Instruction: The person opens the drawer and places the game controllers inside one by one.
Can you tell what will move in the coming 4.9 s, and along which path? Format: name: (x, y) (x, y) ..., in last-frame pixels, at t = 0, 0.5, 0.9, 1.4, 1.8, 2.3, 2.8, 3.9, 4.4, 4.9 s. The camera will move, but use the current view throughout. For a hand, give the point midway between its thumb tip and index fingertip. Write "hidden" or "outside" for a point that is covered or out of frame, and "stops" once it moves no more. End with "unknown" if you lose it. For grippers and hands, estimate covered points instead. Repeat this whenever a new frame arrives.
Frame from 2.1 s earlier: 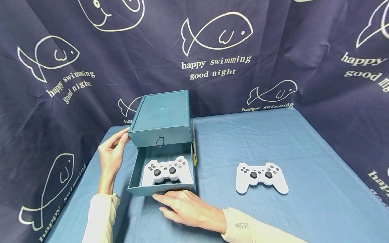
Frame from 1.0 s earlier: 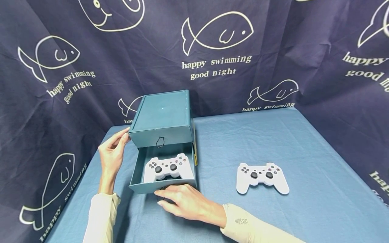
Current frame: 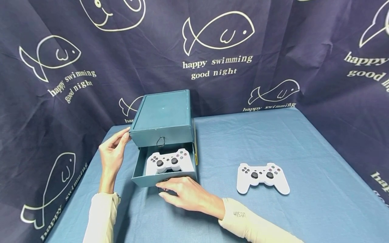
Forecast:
teal drawer: (165, 165) (165, 163) (165, 160) (166, 159) (166, 157) (166, 156) (166, 154) (167, 151) stops
white game controller: (168, 161) (169, 157) (169, 153) (169, 150) (169, 149) (169, 147) (170, 146) hidden hidden hidden
right hand: (162, 192) (162, 186) (162, 180) (163, 174) (163, 172) (163, 168) (164, 164) (164, 160) (164, 160) (168, 165)

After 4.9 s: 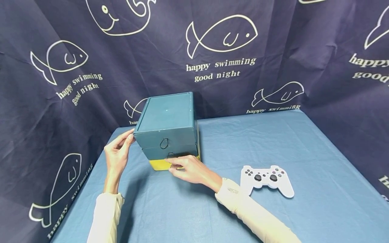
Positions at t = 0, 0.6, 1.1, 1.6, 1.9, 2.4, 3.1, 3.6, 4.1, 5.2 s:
yellow drawer: (174, 163) (174, 163) (174, 163) (174, 163) (174, 163) (174, 163) (174, 165) (174, 167) (174, 169) (174, 173)
right hand: (171, 166) (177, 173) (176, 174) (177, 174) (177, 174) (177, 175) (177, 179) (177, 185) (177, 192) (177, 199)

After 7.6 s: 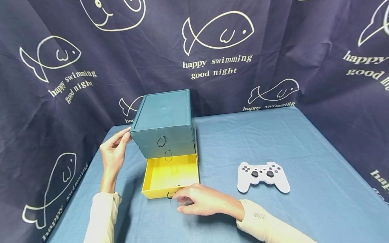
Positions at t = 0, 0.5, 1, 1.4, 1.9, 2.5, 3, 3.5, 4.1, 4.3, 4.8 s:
right hand: (179, 207) (193, 202) (218, 189) (242, 181) (268, 174) (283, 171) (287, 173) (285, 176) (281, 176) stops

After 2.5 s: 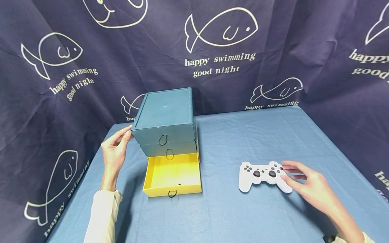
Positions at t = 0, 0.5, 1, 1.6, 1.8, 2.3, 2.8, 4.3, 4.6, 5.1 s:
white game controller: (264, 173) (264, 173) (264, 173) (264, 173) (264, 174) (265, 174) (263, 174) (250, 169) (244, 167) (231, 166)
right hand: (286, 171) (289, 174) (287, 176) (284, 177) (283, 177) (282, 176) (282, 176) (270, 173) (265, 171) (252, 169)

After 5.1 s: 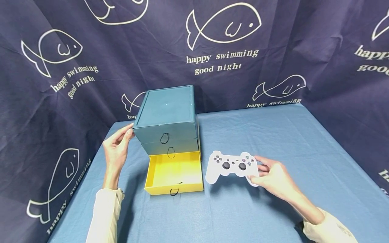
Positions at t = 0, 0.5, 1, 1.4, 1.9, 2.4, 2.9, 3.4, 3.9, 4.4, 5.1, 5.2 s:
white game controller: (233, 165) (221, 165) (210, 163) (203, 162) (197, 164) (193, 164) (190, 165) (188, 166) (185, 167) (183, 167) (179, 169) (174, 172)
right hand: (254, 168) (242, 167) (230, 165) (224, 164) (217, 165) (210, 164) (204, 166) (203, 167) (199, 166) (197, 167) stops

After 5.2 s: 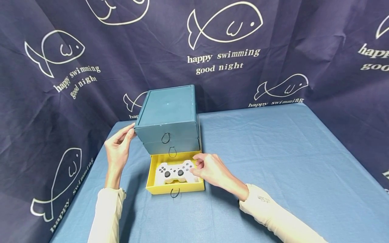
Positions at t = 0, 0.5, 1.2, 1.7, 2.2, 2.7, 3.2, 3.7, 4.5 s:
right hand: (195, 167) (195, 167) (187, 179) (182, 194) (179, 198) (179, 201) (179, 205) (179, 204) (178, 196)

